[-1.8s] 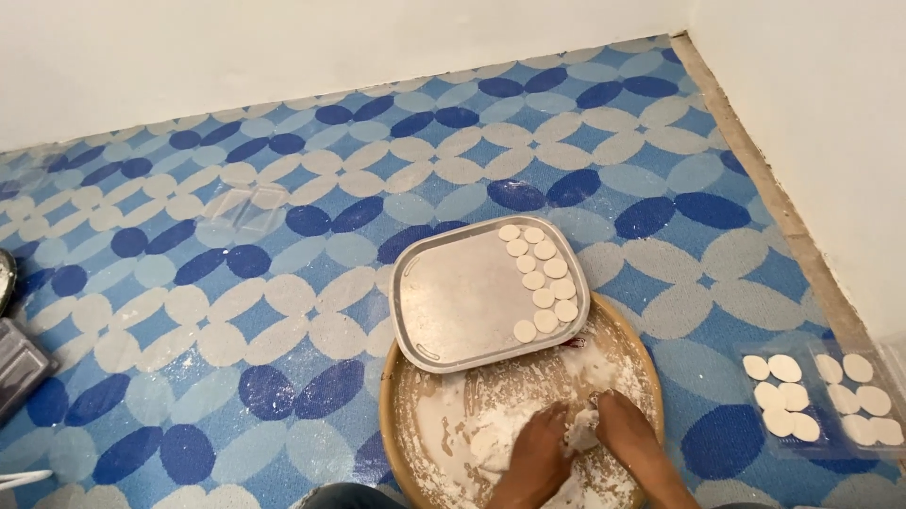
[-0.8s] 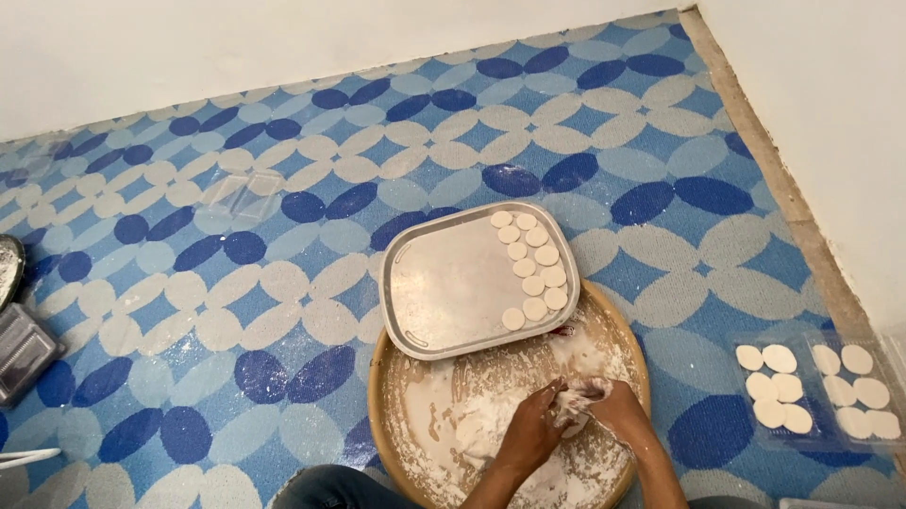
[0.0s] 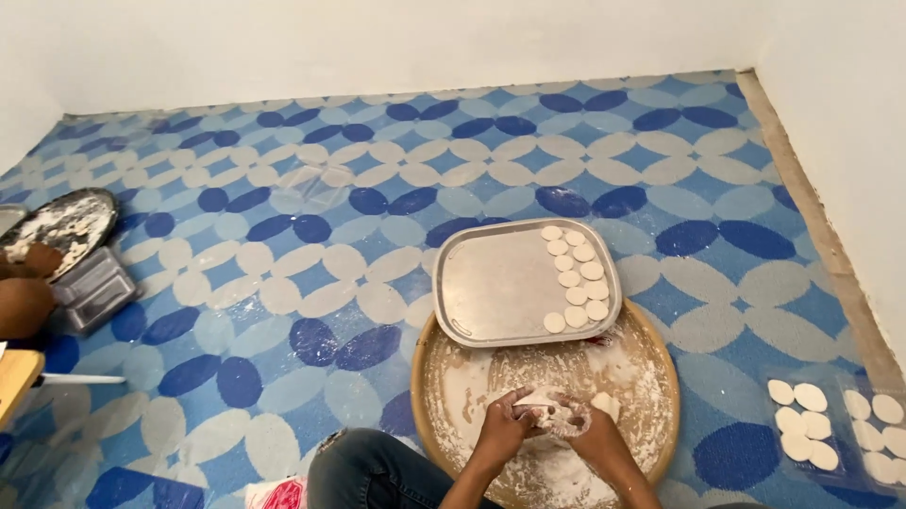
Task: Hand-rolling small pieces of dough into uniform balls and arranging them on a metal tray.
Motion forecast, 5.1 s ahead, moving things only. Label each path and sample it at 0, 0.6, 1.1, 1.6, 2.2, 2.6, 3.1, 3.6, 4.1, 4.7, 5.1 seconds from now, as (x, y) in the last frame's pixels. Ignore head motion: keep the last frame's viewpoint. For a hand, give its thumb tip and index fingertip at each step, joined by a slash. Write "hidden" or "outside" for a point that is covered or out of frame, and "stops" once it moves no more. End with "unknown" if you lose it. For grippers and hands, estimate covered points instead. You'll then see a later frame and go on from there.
round tan basin: (545, 406) (542, 405) (536, 407) (530, 400) (526, 390) stops
small dough piece: (539, 414) hidden hidden hidden hidden (508, 408) (517, 417) (516, 414) (557, 401) (548, 400) (557, 395)
left hand: (536, 414)/(533, 391) (473, 380)/(433, 383) (427, 385)/(431, 382) (414, 386)/(409, 379) (438, 381)/(422, 360) (510, 414)/(516, 400) (513, 416)/(512, 391) (510, 412)/(512, 399) (553, 398)/(556, 373) (545, 396)/(549, 393) (543, 400)/(553, 388)
right hand: (548, 441)/(559, 399) (639, 426)/(656, 404) (654, 438)/(673, 423) (645, 450)/(659, 449) (623, 430)/(671, 409) (525, 442)/(531, 417) (526, 443)/(530, 411) (523, 429)/(524, 399) (559, 416)/(562, 397) (549, 426)/(564, 396) (564, 428)/(572, 406)

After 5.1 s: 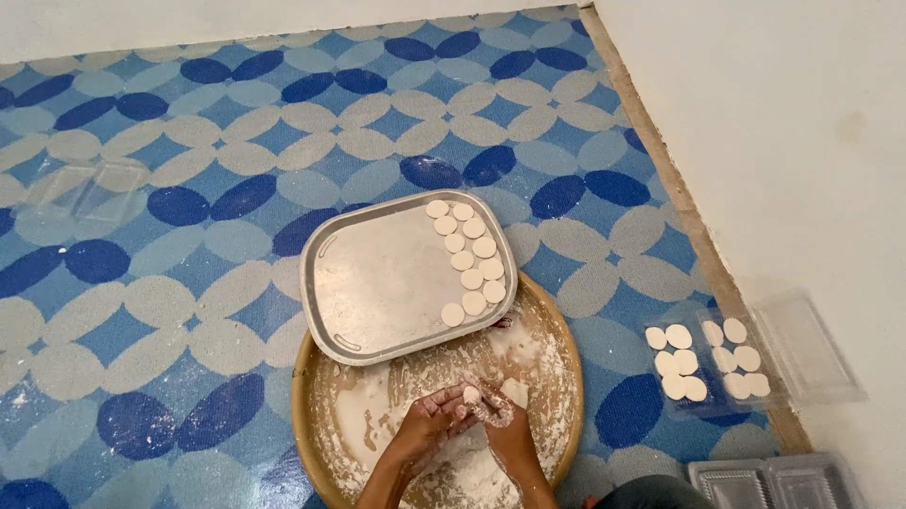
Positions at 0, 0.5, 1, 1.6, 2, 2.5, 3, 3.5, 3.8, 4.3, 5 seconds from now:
small dough piece: (471, 394) (462, 396) (450, 411) (438, 426) (444, 410) (438, 428) (430, 423) (441, 434) (415, 416) (336, 376) (343, 369)
left hand: (459, 410)/(467, 391) (460, 404)/(464, 401) (442, 410)/(448, 412) (423, 431)/(422, 397) (429, 434)/(428, 399) (431, 436)/(434, 404) (435, 433)/(438, 417) (445, 443)/(440, 413) (423, 420)/(429, 410) (347, 371)/(348, 368) (348, 370)/(356, 372)
right hand: (483, 424)/(488, 397) (472, 433)/(477, 385) (467, 428)/(465, 407) (455, 444)/(462, 416) (489, 427)/(490, 406) (454, 446)/(447, 416) (448, 453)/(449, 422) (437, 467)/(448, 430) (483, 408)/(487, 372) (509, 313)/(516, 312) (522, 333)/(531, 332)

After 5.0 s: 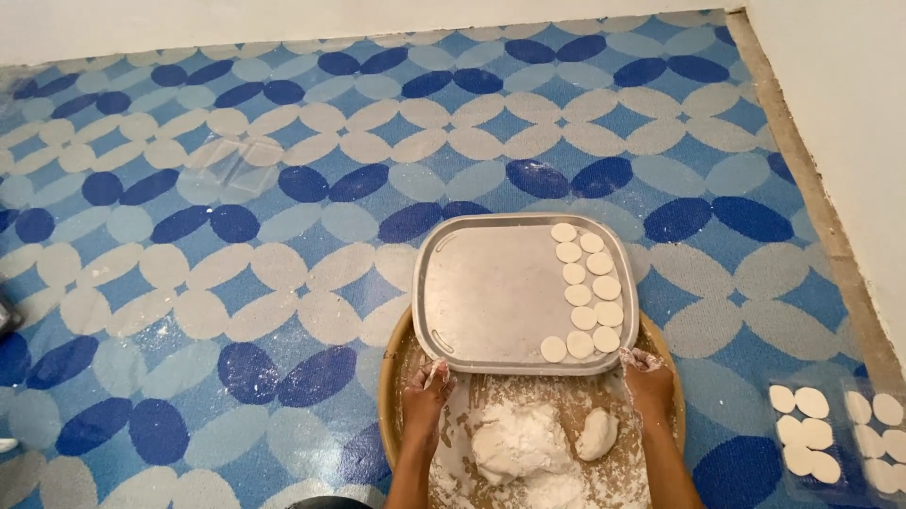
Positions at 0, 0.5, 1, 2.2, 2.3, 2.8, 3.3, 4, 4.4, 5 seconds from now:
metal tray with dough discs: (525, 294) (529, 314) stops
small dough piece: (437, 369) (503, 419) (527, 456) (525, 462) (524, 463) (537, 479) (537, 465) stops
left hand: (443, 372)/(449, 374) (506, 435)/(496, 404) (535, 472)/(544, 463) (521, 460)/(531, 463) (525, 463)/(537, 464) (534, 475)/(543, 478) (536, 476)/(552, 482) (521, 463)/(536, 465) (533, 471)/(539, 461) (537, 476)/(546, 469)
right hand: (620, 364)/(630, 364) (553, 445)/(560, 396) (546, 488)/(542, 448) (547, 488)/(536, 449) (543, 486)/(532, 455) (545, 502)/(550, 471) (564, 457)/(541, 434) (547, 479)/(541, 445) (544, 499)/(554, 439) (537, 487)/(545, 442)

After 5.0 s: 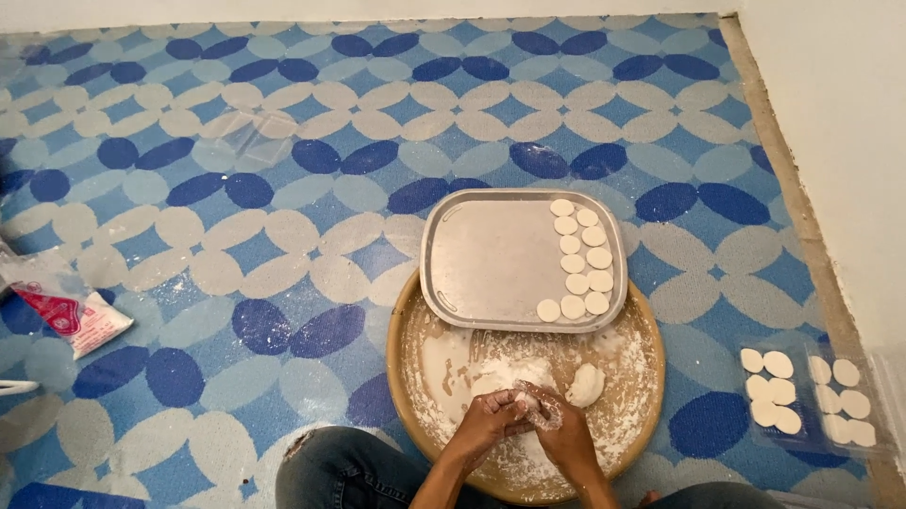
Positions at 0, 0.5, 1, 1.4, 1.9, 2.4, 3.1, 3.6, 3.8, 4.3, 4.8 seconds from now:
small dough piece: (524, 402) (524, 412) (523, 401) (522, 405) (501, 394) (513, 413) (520, 409) (525, 407) (522, 406) (530, 418) (538, 433)
left hand: (528, 406)/(537, 402) (527, 401)/(531, 414) (527, 410)/(532, 417) (511, 386)/(524, 404) (505, 396)/(511, 392) (501, 384)/(524, 399) (514, 410)/(517, 386) (515, 421)/(525, 392) (518, 419)/(521, 396) (523, 425)/(529, 410) (534, 455)/(553, 421)
right hand: (528, 427)/(536, 389) (533, 437)/(533, 392) (548, 425)/(540, 391) (533, 441)/(551, 382) (545, 455)/(539, 449) (544, 434)/(550, 412) (526, 445)/(532, 418) (535, 431)/(534, 401) (540, 446)/(529, 401) (542, 437)/(542, 394) (559, 441)/(557, 379)

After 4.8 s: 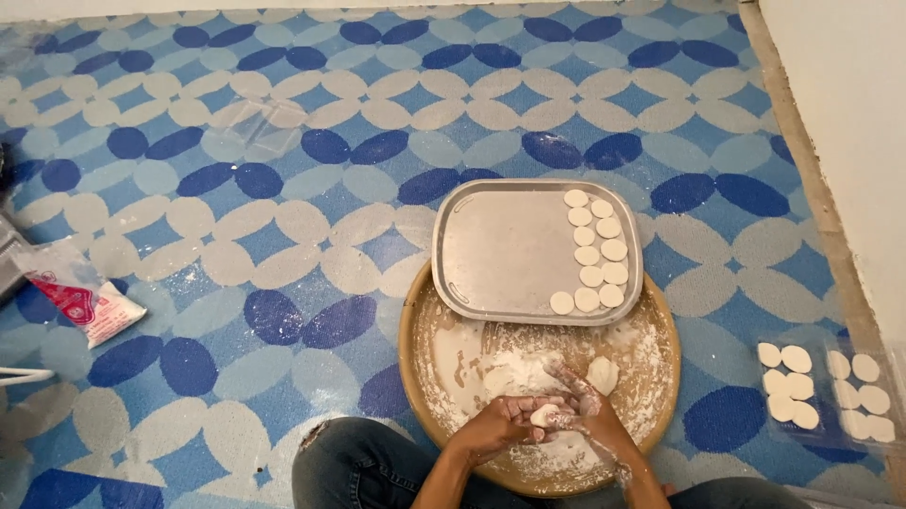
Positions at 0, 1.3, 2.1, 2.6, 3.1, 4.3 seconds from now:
small dough piece: (544, 416) (530, 399) (530, 392) (532, 393) (521, 391) (530, 395)
left hand: (540, 438)/(559, 404) (514, 404)/(532, 374) (521, 393)/(523, 370) (522, 405)/(527, 371) (515, 392)/(514, 375) (520, 396)/(524, 400)
right hand: (564, 424)/(563, 363) (537, 419)/(536, 389) (549, 404)/(543, 375) (538, 415)/(533, 384) (538, 421)/(536, 374) (544, 424)/(535, 386)

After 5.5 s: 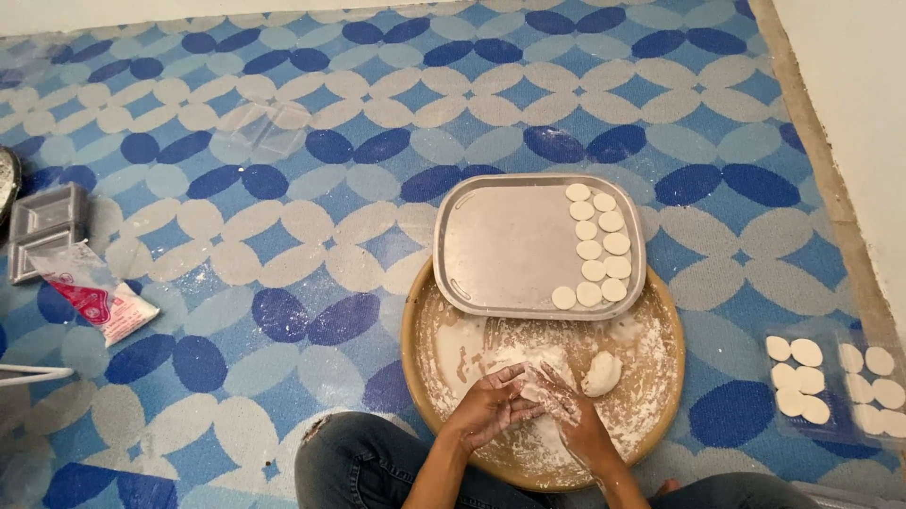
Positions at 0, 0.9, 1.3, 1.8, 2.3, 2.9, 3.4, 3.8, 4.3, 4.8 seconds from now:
small dough piece: (532, 392) (533, 383) (529, 387) (529, 387) (526, 385) (524, 388) (530, 398) (529, 391) (535, 415) (534, 397)
left hand: (518, 385)/(528, 367) (526, 396)/(529, 383) (525, 396)/(530, 384) (525, 395)/(533, 383) (523, 388)/(526, 396) (530, 391)/(533, 401) (527, 404)/(530, 402) (523, 396)/(528, 392) (537, 409)/(534, 374) (521, 399)/(530, 368)
right hand: (549, 415)/(540, 380) (549, 412)/(536, 377) (540, 422)/(546, 363) (541, 413)/(535, 380) (550, 430)/(540, 395) (537, 432)/(536, 378) (543, 409)/(537, 383) (550, 436)/(537, 387) (544, 437)/(535, 405) (551, 417)/(548, 384)

